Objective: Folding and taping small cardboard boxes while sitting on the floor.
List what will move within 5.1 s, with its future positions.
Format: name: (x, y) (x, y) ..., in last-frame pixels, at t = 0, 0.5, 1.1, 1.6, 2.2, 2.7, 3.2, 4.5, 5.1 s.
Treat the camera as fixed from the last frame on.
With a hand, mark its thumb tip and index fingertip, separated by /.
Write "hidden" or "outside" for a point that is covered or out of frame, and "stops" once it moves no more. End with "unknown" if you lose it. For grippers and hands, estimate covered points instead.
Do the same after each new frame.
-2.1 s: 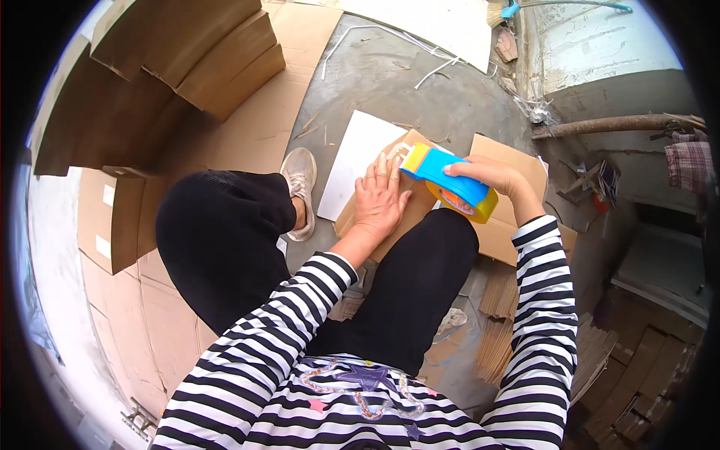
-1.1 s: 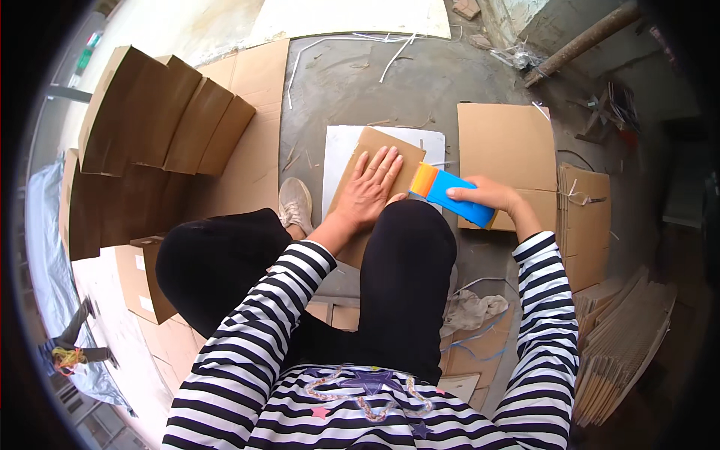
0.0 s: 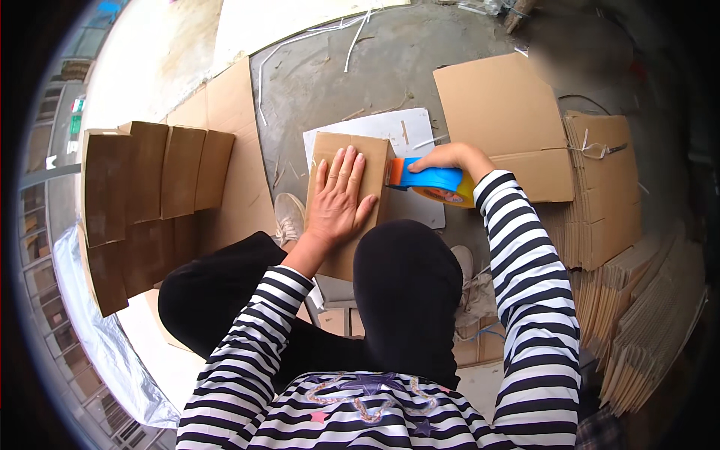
small brown cardboard box: (349, 204) (350, 208) (356, 204) (364, 200) (310, 218) stops
blue and orange tape dispenser: (431, 179) (464, 160) (428, 123) (436, 149) (385, 257) (379, 257) (390, 259) (408, 301) (415, 315)
right hand: (407, 173)/(423, 174) (452, 156)/(466, 163) (408, 123)/(432, 141) (426, 150)/(447, 154) (388, 287)/(404, 243) (378, 279)/(400, 255) (388, 278)/(411, 257) (394, 350)/(424, 253) (401, 362)/(424, 264)

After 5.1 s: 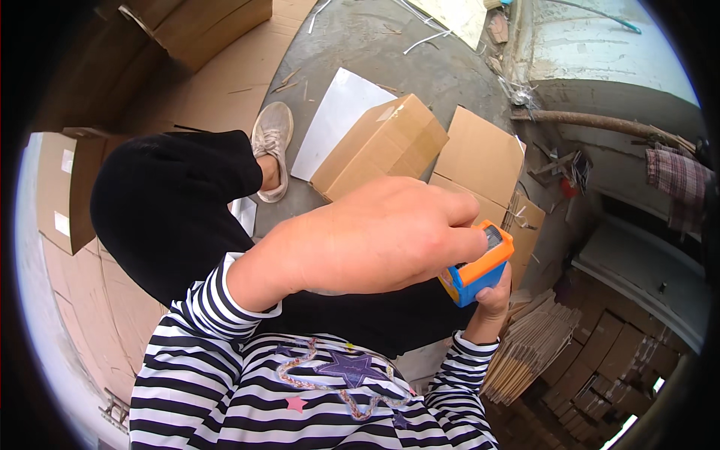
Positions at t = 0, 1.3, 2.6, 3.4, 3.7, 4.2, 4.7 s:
blue and orange tape dispenser: (476, 265) (466, 256) (441, 227) (417, 206) stops
left hand: (438, 266)/(462, 251) (460, 206)/(451, 219) (354, 141)/(344, 148) (357, 157)/(347, 161) (331, 154)/(323, 157) (364, 167)/(353, 162) (373, 154)/(358, 140)
right hand: (478, 294)/(475, 235) (474, 281)/(472, 251) (457, 237)/(452, 229) (422, 197)/(426, 207) (417, 196)/(423, 204) stops

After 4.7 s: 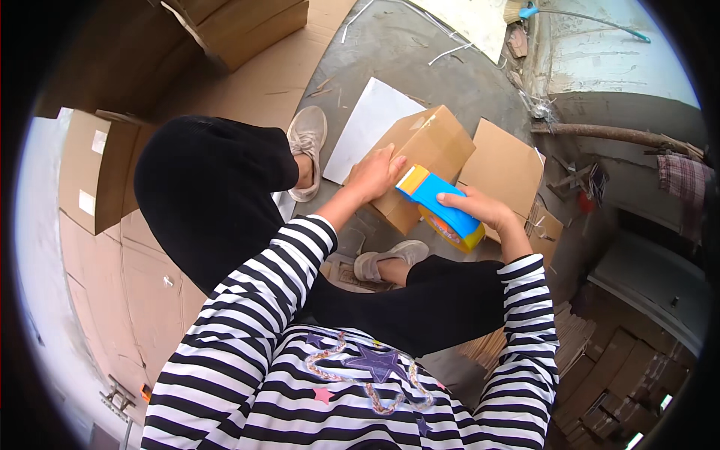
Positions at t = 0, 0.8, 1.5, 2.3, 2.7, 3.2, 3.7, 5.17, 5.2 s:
blue and orange tape dispenser: (441, 206) (446, 226) (433, 226) (430, 224) (415, 215) (478, 216) (535, 259) (534, 272) (534, 272)
left hand: (403, 159)/(388, 147) (399, 156)/(388, 127) (412, 172)/(409, 136) (405, 168)/(404, 133) (407, 169)/(406, 135) (412, 165)/(413, 135) (385, 145)/(369, 139) (380, 143)/(378, 160) (378, 143)/(379, 160)
right hand: (441, 197)/(444, 208) (450, 225)/(452, 228) (440, 226)/(440, 230) (426, 219)/(432, 222) (404, 206)/(410, 204) (487, 203)/(473, 213) (541, 253)/(536, 260) (412, 184)/(406, 183) (413, 185)/(409, 186)

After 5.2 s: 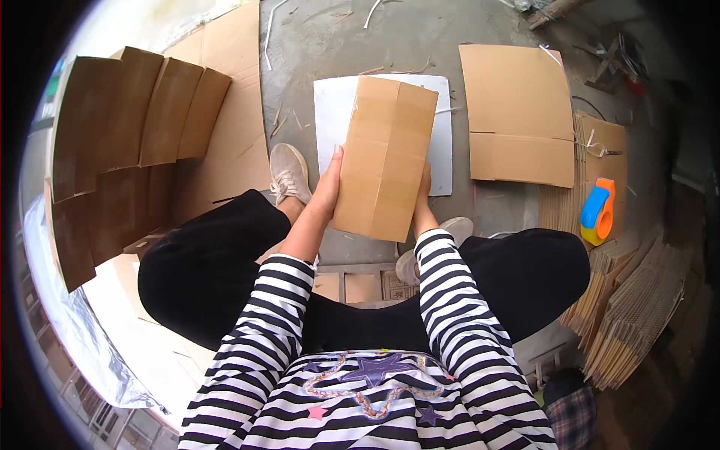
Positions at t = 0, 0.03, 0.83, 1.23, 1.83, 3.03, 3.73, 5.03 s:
small brown cardboard box: (384, 157) (384, 158) (365, 158) (369, 148) (376, 149) (370, 145) stops
blue and orange tape dispenser: (597, 210) (597, 210) (597, 210) (597, 210) (597, 210) (589, 203) (482, 276) (400, 150)
left hand: (335, 152)/(356, 161) (335, 152)/(357, 161) (357, 108)/(340, 74) (334, 83)/(319, 90) (310, 154)/(301, 157) (353, 183)/(352, 166) (387, 229)/(406, 215) (286, 144)/(289, 150)
right hand: (416, 160)/(413, 159) (417, 161)/(419, 161) (330, 407)/(288, 397) (406, 207)/(403, 201) (440, 146)/(455, 131) (579, 198)/(591, 207) (526, 303)/(514, 237) (418, 143)/(445, 133)

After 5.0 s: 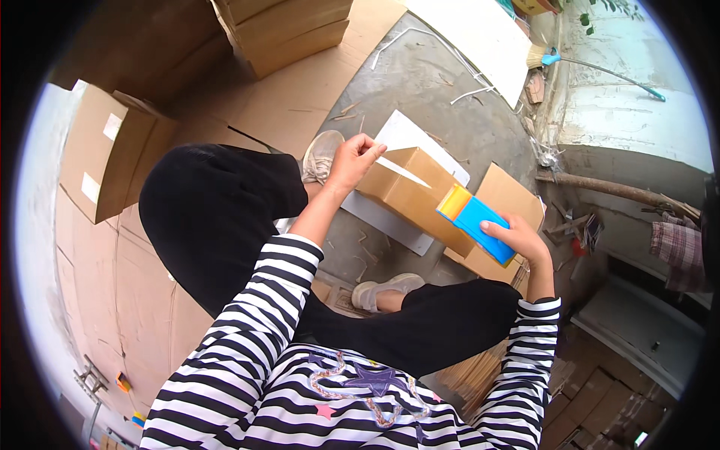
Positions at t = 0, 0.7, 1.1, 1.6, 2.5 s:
blue and orange tape dispenser: (478, 225) (466, 218) stops
left hand: (384, 148)/(377, 153) (394, 165)/(391, 170) (394, 165)/(387, 160) (420, 178)/(396, 159) (426, 182)/(406, 141)
right hand: (484, 226)/(487, 226) (469, 215)/(476, 225) (472, 217)/(480, 222) (469, 211)/(475, 218) (460, 207)/(468, 214)

